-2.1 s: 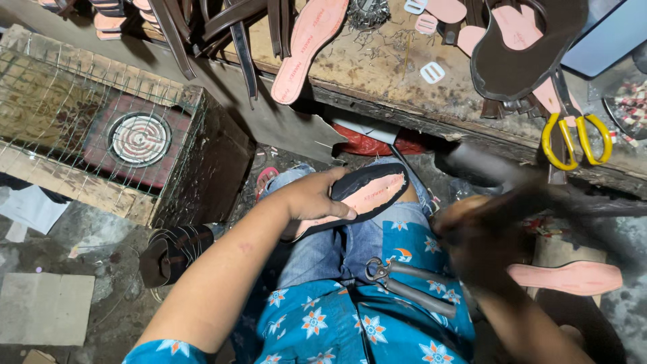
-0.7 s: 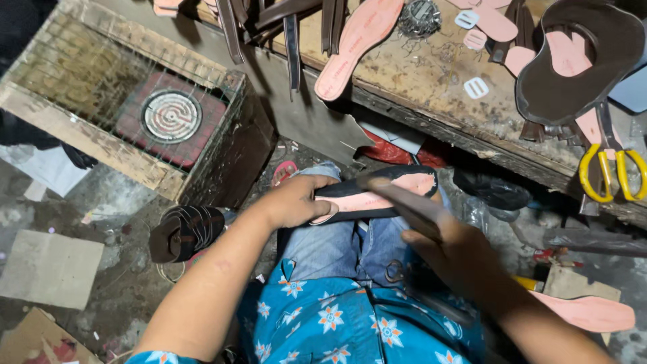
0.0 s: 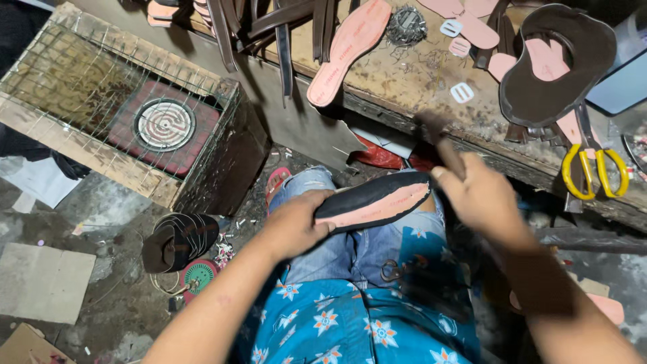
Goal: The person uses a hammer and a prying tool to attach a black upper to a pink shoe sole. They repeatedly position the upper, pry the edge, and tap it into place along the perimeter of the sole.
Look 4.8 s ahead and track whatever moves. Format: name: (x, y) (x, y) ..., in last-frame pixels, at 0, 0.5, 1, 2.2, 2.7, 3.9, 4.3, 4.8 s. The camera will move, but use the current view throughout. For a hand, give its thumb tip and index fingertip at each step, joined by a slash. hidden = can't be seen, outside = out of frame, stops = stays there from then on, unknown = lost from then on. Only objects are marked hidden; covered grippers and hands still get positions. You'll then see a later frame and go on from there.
black shoe with pink sole on a last: (366, 202) (364, 207) (365, 207) (327, 180) (329, 182) (351, 222) (308, 201) (304, 199)
wooden-handled hammer: (448, 155) (423, 192) (431, 193) (472, 121) stops
left hand: (331, 228)/(333, 194) (332, 230)/(330, 191) (330, 230)/(330, 193) (296, 167)/(358, 170) (295, 161)/(353, 172) (372, 237)/(323, 195) (278, 168)/(318, 176) (272, 176)/(314, 165)
right hand: (437, 177)/(454, 169) (428, 224)/(433, 180) (442, 220)/(446, 178) (422, 176)/(399, 164) (363, 239)/(364, 222) (378, 179)/(348, 174) (378, 236)/(369, 228) (428, 286)/(430, 267)

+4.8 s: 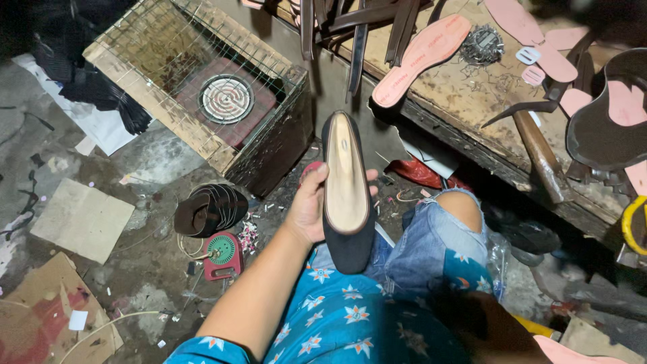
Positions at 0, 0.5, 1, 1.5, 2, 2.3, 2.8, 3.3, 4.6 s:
black shoe with pink sole on a last: (347, 192) (357, 220) (374, 203) (373, 194) (366, 222) (344, 222) (315, 173) (322, 177) (328, 185)
left hand: (323, 163)/(362, 162) (349, 208)/(377, 199) (393, 225)/(366, 175) (396, 212)/(360, 168) (371, 191)/(350, 150) (320, 131)/(341, 147) (278, 101)/(295, 121) (304, 111)/(314, 126) (321, 137)/(322, 148)
right hand: (448, 306)/(453, 289) (411, 278)/(411, 256) (425, 197)/(398, 171) (417, 173)/(393, 165) (374, 219)/(354, 196) (353, 246)/(347, 225) (447, 302)/(459, 282) (341, 281)/(326, 233) (357, 239)/(343, 245)

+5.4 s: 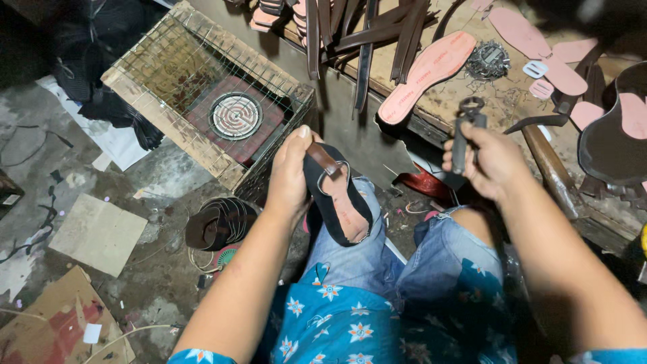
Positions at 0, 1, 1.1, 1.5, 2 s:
black shoe with pink sole on a last: (337, 194) (360, 183) (360, 181) (367, 180) (350, 190)
gray-handled pincers: (465, 133) (422, 156) (422, 155) (416, 159) (378, 241)
left hand: (304, 131)/(318, 142) (365, 183)/(358, 145) (369, 181)/(358, 145) (381, 181)/(365, 143) (348, 203)/(349, 161)
right hand: (458, 115)/(445, 126) (381, 182)/(395, 167) (388, 180)/(405, 163) (396, 180)/(412, 158) (389, 271)/(365, 252)

